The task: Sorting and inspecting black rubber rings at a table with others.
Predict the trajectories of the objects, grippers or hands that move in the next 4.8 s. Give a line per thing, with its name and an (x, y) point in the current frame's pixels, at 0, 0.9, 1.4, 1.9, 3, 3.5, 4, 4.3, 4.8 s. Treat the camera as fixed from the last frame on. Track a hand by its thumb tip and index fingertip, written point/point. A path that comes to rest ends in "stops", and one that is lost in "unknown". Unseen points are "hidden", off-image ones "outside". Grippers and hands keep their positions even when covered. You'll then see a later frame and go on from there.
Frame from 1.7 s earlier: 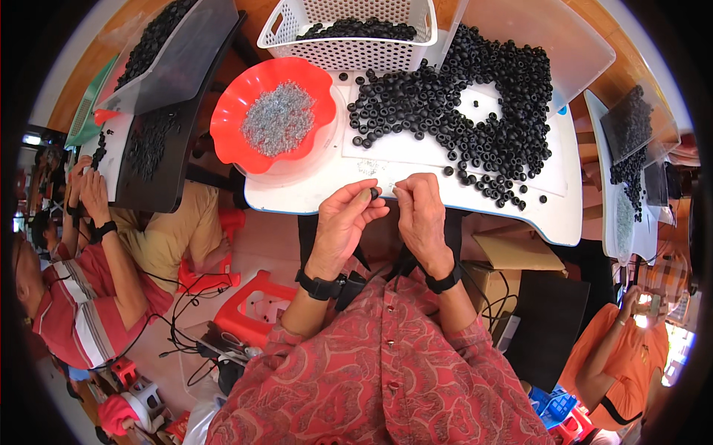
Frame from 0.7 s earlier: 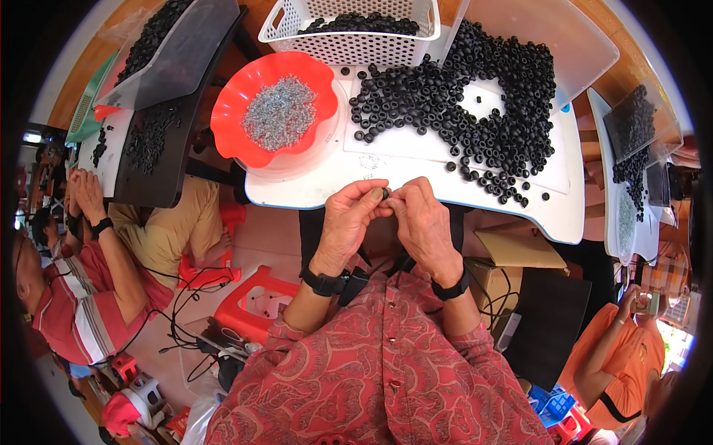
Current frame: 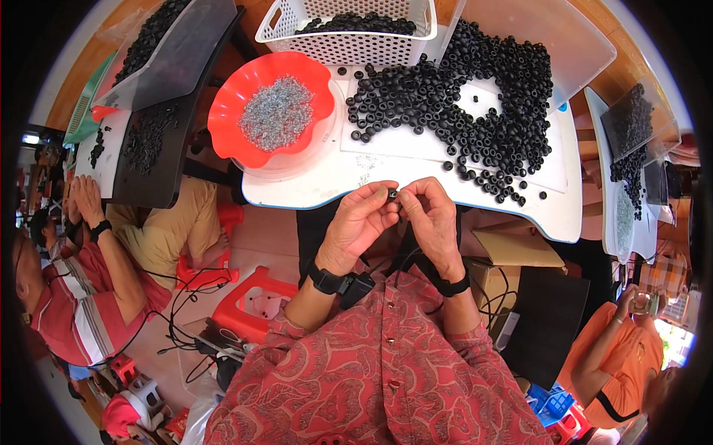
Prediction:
left hand: (380, 190)/(393, 184) (388, 190)/(401, 184) (390, 185)/(401, 179) (394, 189)/(401, 182) (382, 182)/(386, 174) (395, 199)/(401, 192) stops
right hand: (404, 194)/(407, 197) (403, 194)/(408, 193) (411, 191)/(410, 189) (412, 190)/(408, 190) (414, 190)/(411, 174) (414, 193)/(414, 182) (410, 193)/(408, 179) stops

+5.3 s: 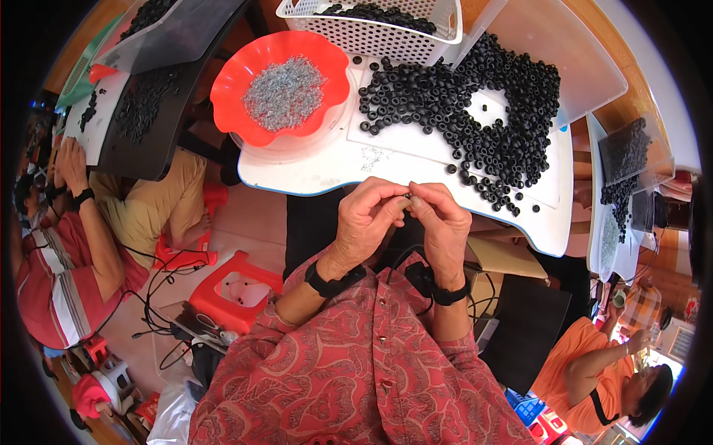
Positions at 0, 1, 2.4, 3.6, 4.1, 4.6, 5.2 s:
left hand: (401, 200)/(407, 191) (396, 197)/(400, 191) (388, 194)/(393, 194) (386, 195)/(391, 195) (388, 195)/(392, 195) (385, 190)/(392, 186) (389, 198)/(396, 192)
right hand: (414, 200)/(412, 186) (412, 198)/(410, 204) (434, 188)/(438, 180) (409, 180)/(400, 160) (412, 178)/(410, 170) (411, 193)/(414, 186) (407, 201)/(409, 191)

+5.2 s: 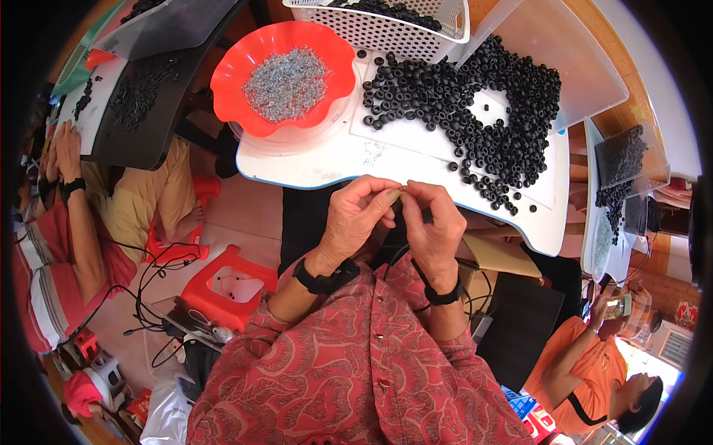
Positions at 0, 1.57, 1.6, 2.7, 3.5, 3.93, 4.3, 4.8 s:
right hand: (410, 197)/(413, 187) (407, 202)/(414, 189) (406, 202)/(413, 189) (415, 200)/(420, 186) (456, 150)/(456, 144) (454, 144)/(458, 139) (457, 141)/(459, 138) (459, 149)/(460, 139)

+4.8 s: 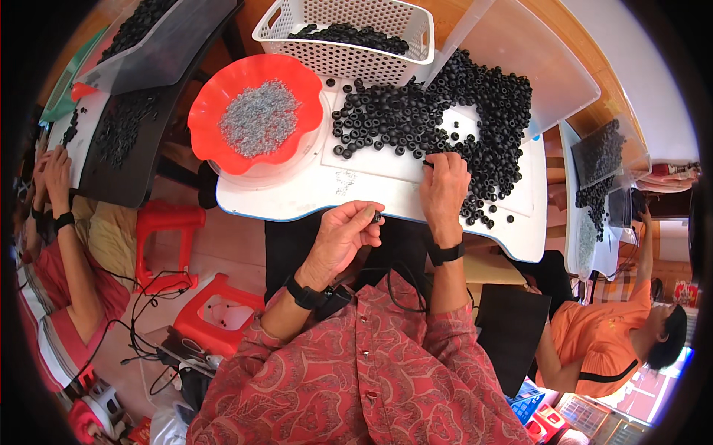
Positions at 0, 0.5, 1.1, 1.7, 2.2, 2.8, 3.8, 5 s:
black rubber ring: hidden (378, 216) (375, 216) (373, 216) (363, 209) (367, 211) stops
small black cylindrical insert: (427, 164) (390, 187) (380, 183) (380, 183) (381, 179) (378, 200) (378, 208) (378, 210)
right hand: (431, 168)/(431, 159) (400, 192)/(399, 184) (434, 156)/(436, 151) (412, 171)/(414, 167) (386, 185)/(389, 180) (386, 207)/(387, 200) (382, 215)/(386, 199) (381, 217)/(384, 201)

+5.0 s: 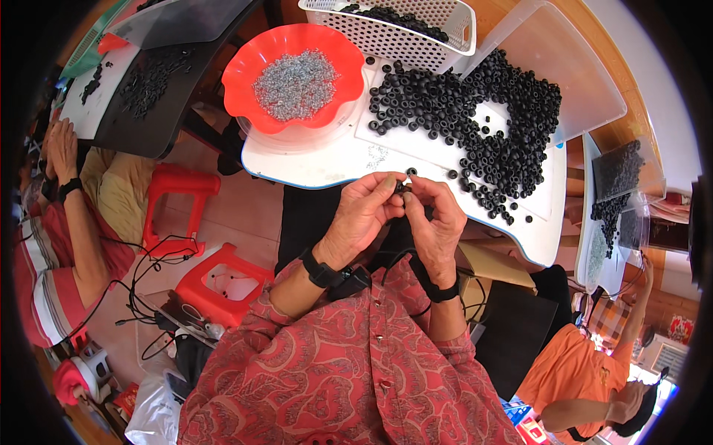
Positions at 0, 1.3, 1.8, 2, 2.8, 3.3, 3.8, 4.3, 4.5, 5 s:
black rubber ring: (399, 187) (396, 192) (397, 190) (396, 192) (394, 192) (395, 195) (397, 197) (394, 201) (389, 203) (390, 206)
left hand: (388, 179)/(403, 177) (387, 184)/(396, 181) (388, 182)/(400, 181) (387, 183)/(398, 182) (387, 184)/(396, 183) (385, 187)/(394, 186) (383, 189)/(396, 187) (385, 193)/(394, 191) (382, 194)/(391, 191) (385, 204)/(393, 200)
right hand: (409, 196)/(415, 180) (405, 197)/(412, 182) (409, 200)/(415, 187) (410, 200)/(412, 192) (406, 202)/(408, 192) (408, 203)/(412, 192) (407, 207)/(411, 198) (402, 210)/(406, 205) (397, 210)/(402, 205) (389, 214)/(391, 207)

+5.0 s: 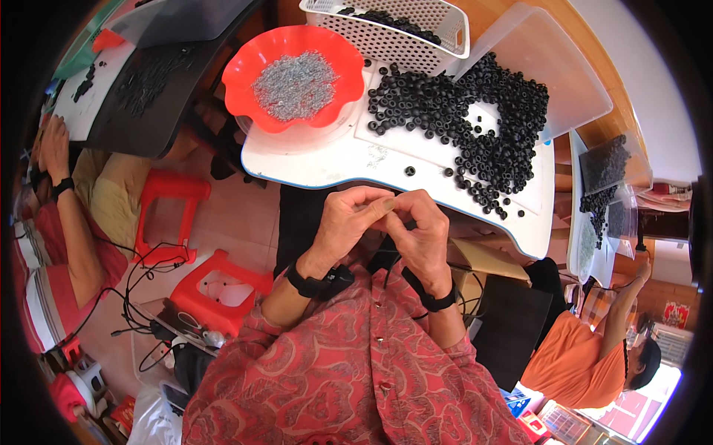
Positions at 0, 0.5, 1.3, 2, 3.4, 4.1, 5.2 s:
left hand: (387, 201)/(393, 198) (381, 199)/(395, 193) (387, 205)/(398, 203) (395, 213)/(397, 204) (382, 204)/(395, 196) (379, 201)/(391, 193) (370, 202)/(390, 189)
right hand: (391, 211)/(393, 204) (396, 211)/(401, 205) (398, 215)/(402, 210) (395, 218)/(399, 213) (360, 202)/(380, 184) (356, 202)/(376, 193) (351, 219)/(384, 181)

